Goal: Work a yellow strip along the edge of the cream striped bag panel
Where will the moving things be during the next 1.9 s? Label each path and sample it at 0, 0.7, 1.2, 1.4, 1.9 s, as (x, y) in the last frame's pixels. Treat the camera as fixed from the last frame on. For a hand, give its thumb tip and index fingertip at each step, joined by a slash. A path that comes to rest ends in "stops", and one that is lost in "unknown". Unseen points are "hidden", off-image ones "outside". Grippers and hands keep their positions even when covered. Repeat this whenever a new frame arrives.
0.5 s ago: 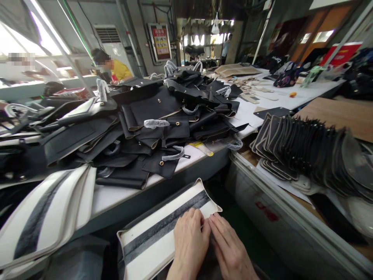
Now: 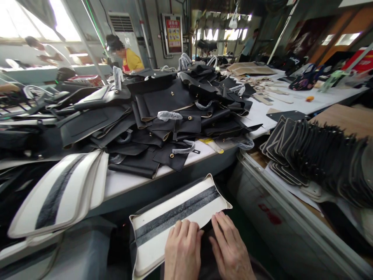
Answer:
left hand: (195, 230)/(198, 237) (170, 250)/(174, 253) (156, 267)/(158, 265) (155, 263)/(156, 266) (156, 260)/(152, 255)
right hand: (215, 239)/(212, 218) (197, 252)/(192, 233) (186, 262)/(180, 243) (182, 268)/(174, 249) (176, 276)/(165, 254)

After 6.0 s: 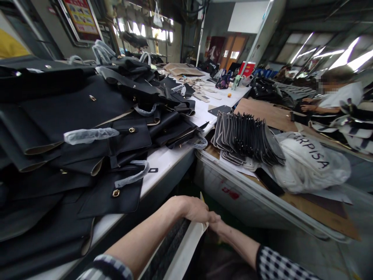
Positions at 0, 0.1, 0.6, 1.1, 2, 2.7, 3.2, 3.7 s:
black bag with cream striped panel: (175, 249) (176, 250) (177, 238) (177, 234) (177, 232) (176, 234) (173, 256) (176, 255)
yellow notched scraper tool: (203, 204) (223, 211) (228, 236) (222, 238) (213, 242) (198, 242) (193, 248) (225, 244)
left hand: (221, 225)/(208, 221) (214, 237)/(209, 222) (200, 232)/(207, 219) (203, 233)/(210, 212) (199, 228)/(209, 209) (197, 224)/(207, 214) (205, 233)/(198, 217) (203, 228)/(198, 215)
right hand: (204, 218)/(204, 223) (215, 216)/(217, 223) (223, 230)/(228, 241) (214, 228)/(224, 241) (204, 226)/(211, 247) (195, 223)/(200, 249) (193, 226)/(194, 255) (211, 256)/(219, 279)

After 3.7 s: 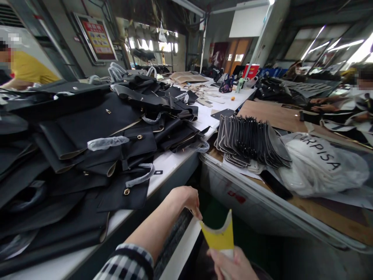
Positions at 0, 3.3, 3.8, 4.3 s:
black bag with cream striped panel: (176, 247) hidden (176, 228) (176, 228)
yellow notched scraper tool: (221, 240) hidden hidden (185, 191)

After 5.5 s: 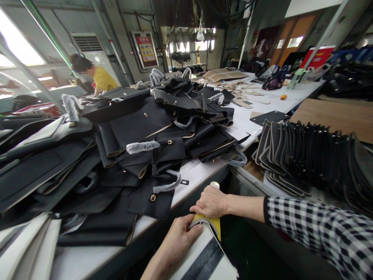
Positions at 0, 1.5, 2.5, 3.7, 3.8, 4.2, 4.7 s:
black bag with cream striped panel: (201, 261) outside (191, 276) (191, 275) (191, 274) (193, 269) (193, 275)
yellow notched scraper tool: (211, 217) (217, 238) (216, 215) (210, 218) stops
left hand: (203, 228)/(203, 232) (199, 230)/(193, 236) (204, 227)/(206, 222) (201, 227)/(204, 224) (201, 227)/(205, 224) (202, 229)/(207, 224) (203, 227)/(208, 224)
right hand: (191, 209)/(202, 210) (198, 219)/(208, 224) (208, 197)/(218, 220) (204, 228)/(198, 221) (204, 229)/(198, 221) (204, 228)/(198, 221) (204, 225)/(205, 226)

